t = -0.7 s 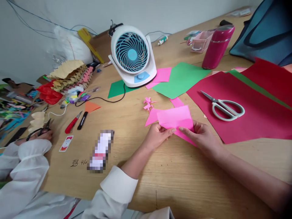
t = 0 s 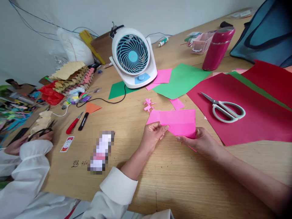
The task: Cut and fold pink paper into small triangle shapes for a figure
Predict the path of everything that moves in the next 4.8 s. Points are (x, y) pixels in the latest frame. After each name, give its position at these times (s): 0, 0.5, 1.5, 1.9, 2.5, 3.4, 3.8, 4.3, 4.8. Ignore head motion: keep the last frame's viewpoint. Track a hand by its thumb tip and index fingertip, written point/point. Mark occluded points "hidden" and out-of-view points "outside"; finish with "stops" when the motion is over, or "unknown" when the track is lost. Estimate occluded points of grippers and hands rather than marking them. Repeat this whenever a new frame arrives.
folded pink paper sheet: (180, 123) (178, 123) (169, 121) (167, 122) (175, 132) (167, 123) (161, 120) (153, 118) (156, 122)
white-handled scissors: (222, 108) (222, 108) (222, 108) (222, 108) (222, 108) (221, 107) (201, 125) hidden hidden
left hand: (171, 126)/(164, 132) (166, 123)/(159, 131) (158, 118)/(155, 128) (153, 116)/(154, 123) (156, 118)/(160, 122) (166, 124)/(165, 123) (161, 122)/(159, 121) (153, 119)/(152, 117) (158, 122)/(158, 120)
right hand: (176, 137)/(185, 143) (177, 137)/(186, 141) (176, 142)/(187, 144) (176, 148)/(184, 150) (177, 135)/(192, 143) (218, 111)/(233, 116) (195, 135)/(197, 135) unknown

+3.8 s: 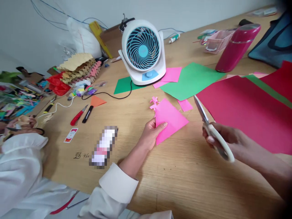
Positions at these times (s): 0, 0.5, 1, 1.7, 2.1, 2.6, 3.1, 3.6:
folded pink paper sheet: (169, 120) (160, 118) (163, 122) stops
white-handled scissors: (212, 131) hidden hidden (198, 152) (199, 152) (198, 152) stops
left hand: (169, 123)/(166, 121) (161, 119)/(159, 117) (165, 123)/(165, 120) (167, 123)/(165, 119) (167, 124)/(164, 120) (167, 123)/(165, 121) (167, 124)/(166, 120) (167, 124)/(163, 122)

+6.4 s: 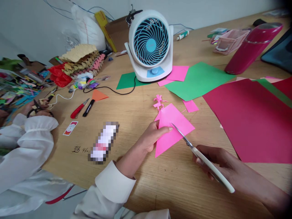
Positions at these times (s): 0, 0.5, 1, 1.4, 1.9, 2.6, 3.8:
folded pink paper sheet: (172, 128) (170, 129) (172, 127) (173, 129) (173, 131) (172, 133) (172, 141)
left hand: (175, 129)/(172, 125) (175, 128)/(172, 125) (168, 118)/(163, 126) (170, 120)/(163, 130) (170, 121)/(162, 131) (170, 120)/(162, 130) (173, 122)/(163, 132)

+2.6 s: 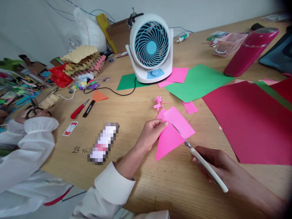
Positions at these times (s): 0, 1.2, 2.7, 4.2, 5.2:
folded pink paper sheet: (172, 134) (172, 142) (175, 148) (177, 151) (176, 139)
white-handled scissors: (198, 156) (198, 156) (197, 157) (198, 158) (224, 123)
left hand: (170, 122)/(161, 131) (173, 124)/(163, 133) (174, 125)/(164, 135) (176, 128)/(165, 137) (173, 125)/(164, 132)
right hand: (189, 159)/(201, 172) (188, 161)/(198, 170) (187, 162)/(195, 171) (187, 161)/(192, 169) (219, 130)/(226, 131)

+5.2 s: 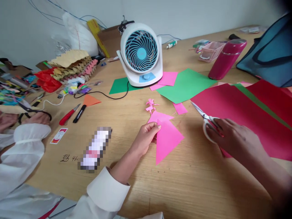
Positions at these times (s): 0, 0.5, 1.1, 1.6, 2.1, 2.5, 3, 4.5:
folded pink paper sheet: (167, 139) (170, 138) (181, 135) (167, 122) (155, 113) (165, 121) (174, 131) (166, 124)
white-handled scissors: (210, 122) (226, 120) (230, 122) stops
pink paper offcut strip: hidden hidden hidden (177, 136) (188, 125) (190, 109) stops
left hand: (164, 126)/(156, 133) (166, 127)/(160, 129) (168, 129)/(163, 131) (154, 123)/(152, 125) (148, 122)/(146, 122) (154, 125)/(151, 126) (163, 131)/(160, 132) (158, 125)/(156, 128)
right hand: (206, 128)/(212, 129) (221, 121)/(221, 124) (184, 148)/(188, 155) (185, 143)/(180, 139) (187, 148)/(182, 133) (182, 126)/(178, 117) (185, 132)/(182, 139) (182, 135)/(181, 124)

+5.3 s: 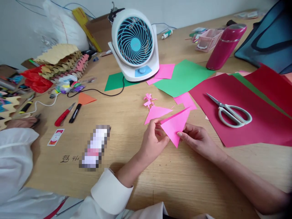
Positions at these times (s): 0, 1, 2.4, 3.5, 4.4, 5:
folded pink paper sheet: (176, 125) (175, 143) (177, 146) (177, 146) (179, 146) (179, 144)
left hand: (171, 134)/(165, 120) (173, 147)/(176, 141) (173, 140)/(177, 137) (172, 138)/(173, 144) (177, 145)/(176, 147) (175, 141)/(174, 145)
right hand: (177, 133)/(175, 137) (190, 155)/(182, 146) (188, 144)/(186, 144) (190, 143)/(191, 146) (190, 145)/(187, 145) (192, 141)/(191, 139)

